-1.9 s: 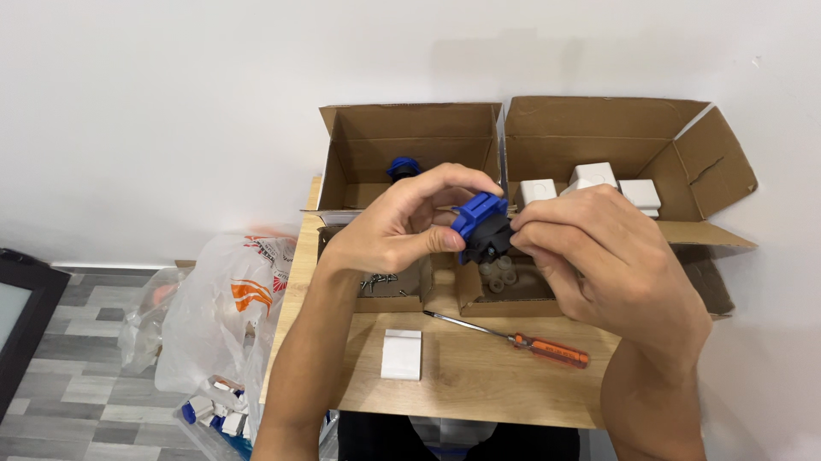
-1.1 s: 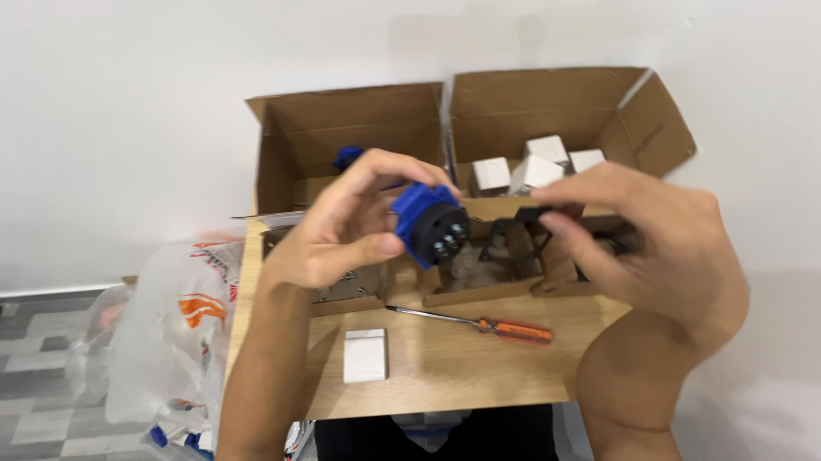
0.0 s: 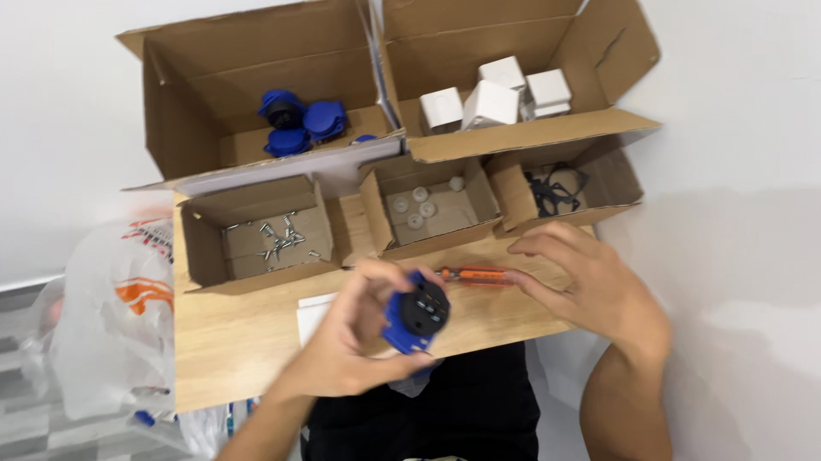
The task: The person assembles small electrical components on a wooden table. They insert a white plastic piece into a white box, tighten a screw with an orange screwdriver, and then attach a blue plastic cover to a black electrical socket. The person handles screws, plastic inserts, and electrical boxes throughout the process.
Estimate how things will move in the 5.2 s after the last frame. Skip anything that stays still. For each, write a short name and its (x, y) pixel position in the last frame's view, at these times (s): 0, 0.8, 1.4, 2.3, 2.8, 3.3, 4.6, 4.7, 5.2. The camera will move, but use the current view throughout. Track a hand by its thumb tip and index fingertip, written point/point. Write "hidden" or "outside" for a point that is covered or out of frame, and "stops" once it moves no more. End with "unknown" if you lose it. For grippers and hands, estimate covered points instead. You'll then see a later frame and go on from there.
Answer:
blue and black socket with hinged lid: (416, 312) (419, 321) (430, 312) (431, 315) stops
orange-handled screwdriver: (455, 275) (507, 305) (543, 348) (543, 357) (544, 361) (545, 366) (542, 367) (543, 366) (559, 371)
left hand: (423, 358)/(400, 306) (458, 338)/(419, 302) (440, 320)/(427, 291) (446, 327)/(434, 293) (448, 336)/(434, 301) (441, 340)/(442, 303) stops
right hand: (510, 281)/(512, 262) (539, 324)/(539, 308) (589, 375)/(586, 354) (591, 386)/(589, 363) (600, 376)/(588, 362) (573, 396)/(584, 366) (571, 397)/(582, 367) (570, 393)/(582, 373) (591, 406)/(592, 369)

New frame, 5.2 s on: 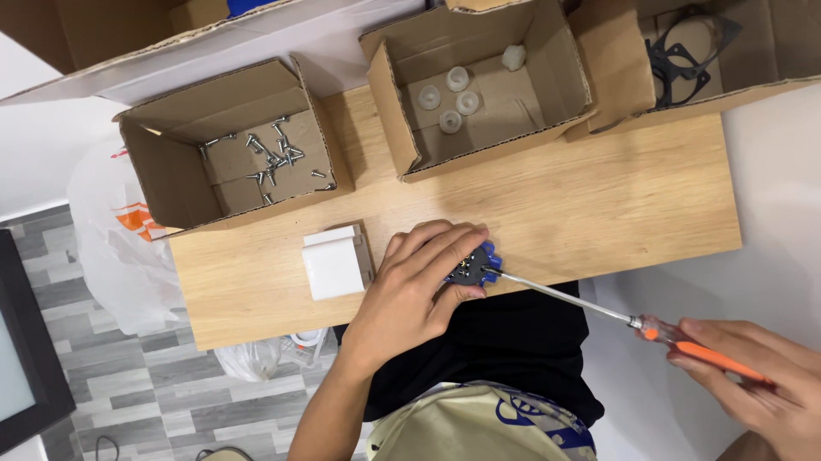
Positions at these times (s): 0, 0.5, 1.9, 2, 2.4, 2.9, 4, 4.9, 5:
blue and black socket with hinged lid: (476, 264) (473, 264) (466, 266) (461, 263) (451, 267) stops
orange-handled screwdriver: (639, 324) (623, 325) (636, 313) (646, 301) (598, 248) (507, 218) (501, 210) (493, 215) (493, 215)
left hand: (482, 287)/(484, 235) (476, 287)/(482, 235) (479, 287)/(479, 240) (481, 287)/(474, 236) (483, 294)/(460, 248) (486, 294)/(456, 244) (476, 283)/(446, 239) (467, 292)/(457, 239) (466, 295)/(451, 234)
right hand: (674, 361)/(683, 319) (653, 352)/(675, 322) (667, 330)/(672, 304) (678, 315)/(677, 296) (637, 262)/(643, 245) (535, 229)/(538, 199) (535, 220)/(540, 193) (460, 276)/(464, 244) (460, 279)/(465, 250)

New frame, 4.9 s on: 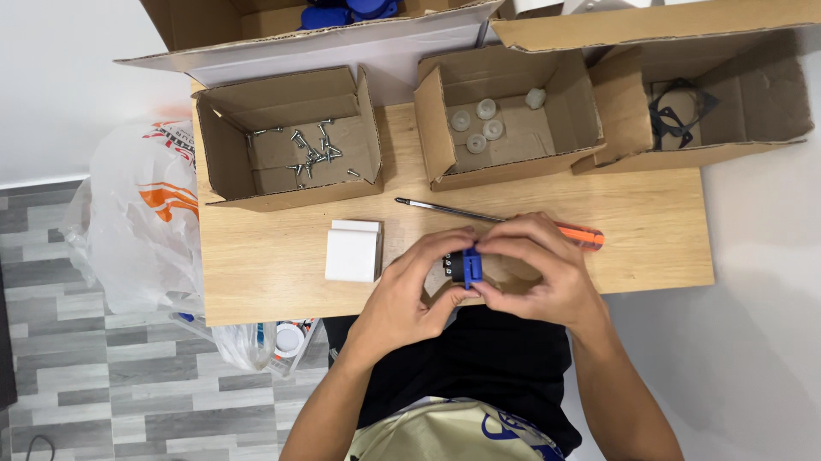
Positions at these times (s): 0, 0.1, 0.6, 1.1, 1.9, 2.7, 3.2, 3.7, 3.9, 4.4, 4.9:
blue and black socket with hinged lid: (463, 266) (464, 266) (468, 272) (471, 267) (460, 267) (464, 274) (464, 276) (472, 278) (476, 288) stops
left hand: (478, 289)/(475, 240) (477, 292)/(470, 236) (484, 294)/(479, 246) (461, 275)/(479, 233) (454, 262)/(483, 227) (460, 297)/(483, 235) (460, 304)/(487, 249) (448, 257)/(486, 239) (449, 264)/(508, 263) (443, 262)/(504, 284) (445, 261)/(503, 284)
right hand: (471, 277)/(479, 248) (470, 281)/(478, 254) (479, 281)/(481, 265) (481, 288)/(489, 253) (473, 282)/(477, 256) (472, 290)/(479, 267) (472, 292)/(480, 273) (474, 299)/(486, 271) (510, 299)/(511, 274) (535, 249)/(523, 226) (536, 249)/(518, 228)

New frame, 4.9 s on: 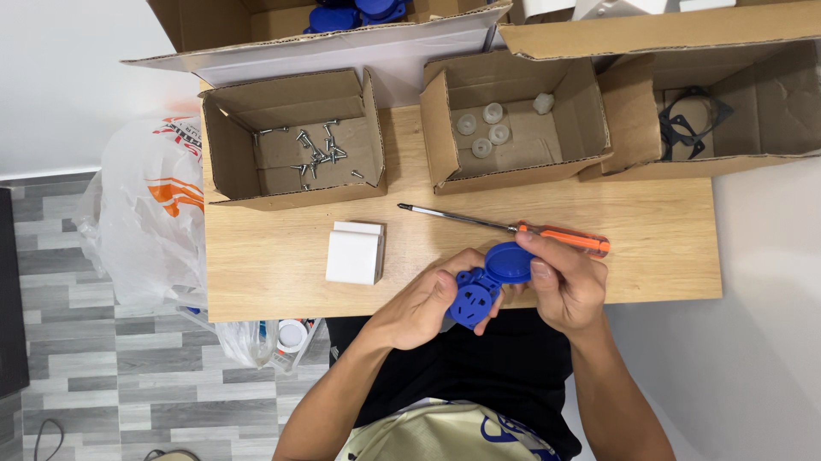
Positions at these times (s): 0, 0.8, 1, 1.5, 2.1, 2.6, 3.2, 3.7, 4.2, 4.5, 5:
blue and black socket with hinged lid: (475, 297) (474, 297) (473, 295) (471, 293) (471, 291) (471, 287) (473, 284) (472, 282) (468, 273) (467, 265) (471, 244)
left hand: (444, 265)/(503, 289) (443, 262)/(502, 287) (440, 257)/(501, 286) (442, 255)/(504, 282) (440, 256)/(503, 283) (445, 258)/(504, 281) (447, 257)/(509, 272) (445, 258)/(510, 268) (437, 250)/(496, 244) (456, 263)/(490, 235) (460, 282)/(487, 226)
right hand: (538, 255)/(520, 233) (535, 259)/(514, 235) (533, 253)/(510, 228) (531, 252)/(510, 227) (530, 251)/(509, 226) (528, 265)/(511, 237) (525, 272)/(509, 240) (521, 275)/(507, 245) (479, 306)/(489, 262) (475, 311)/(482, 266) (494, 312)/(497, 255)

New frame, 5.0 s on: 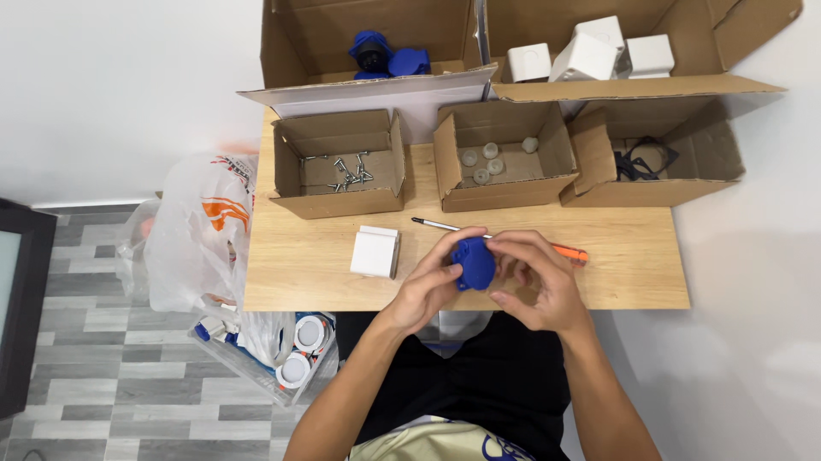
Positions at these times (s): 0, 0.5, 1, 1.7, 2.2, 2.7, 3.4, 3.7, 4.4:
blue and black socket with hinged lid: (472, 262) (450, 244) (355, 32) (414, 62) stops
white plastic electrical box: (375, 251) (375, 251) (375, 251) (378, 251) (445, 256) (470, 273) (442, 256) (431, 256) (440, 246)
left hand: (460, 270)/(483, 229) (491, 297)/(475, 240) (378, 54)/outside (401, 280)/(366, 227) (449, 290)/(425, 239) (474, 291)/(444, 241) (453, 288)/(427, 217) (434, 273)/(418, 219) (430, 274)/(405, 207)
right hand: (487, 292)/(489, 246) (494, 293)/(492, 248) (489, 290)/(481, 262) (477, 290)/(471, 267) (483, 283)/(477, 255) (504, 282)/(480, 232) (442, 279)/(461, 233) (438, 280)/(450, 220) (447, 274)/(462, 219)

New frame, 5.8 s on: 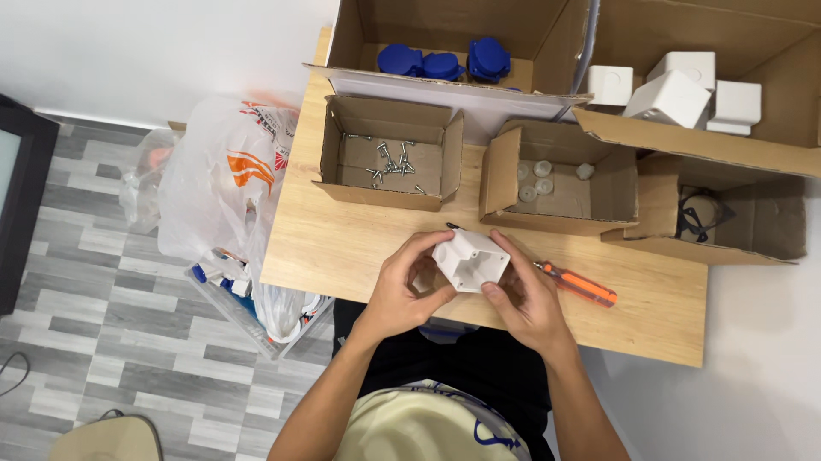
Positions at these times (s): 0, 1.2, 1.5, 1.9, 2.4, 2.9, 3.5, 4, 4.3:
left hand: (463, 291)/(452, 237) (471, 285)/(462, 228) (472, 295)/(462, 240) (472, 300)/(466, 242) (470, 290)/(465, 233) (470, 294)/(450, 265) (467, 289)/(465, 244) (463, 294)/(464, 243) (473, 307)/(463, 236)
right hand: (486, 287)/(497, 236) (478, 301)/(491, 255) (480, 300)/(495, 235) (470, 311)/(489, 247) (481, 301)/(500, 241) (470, 301)/(495, 244) (471, 295)/(501, 256) (496, 292)/(499, 248) (475, 303)/(502, 253)

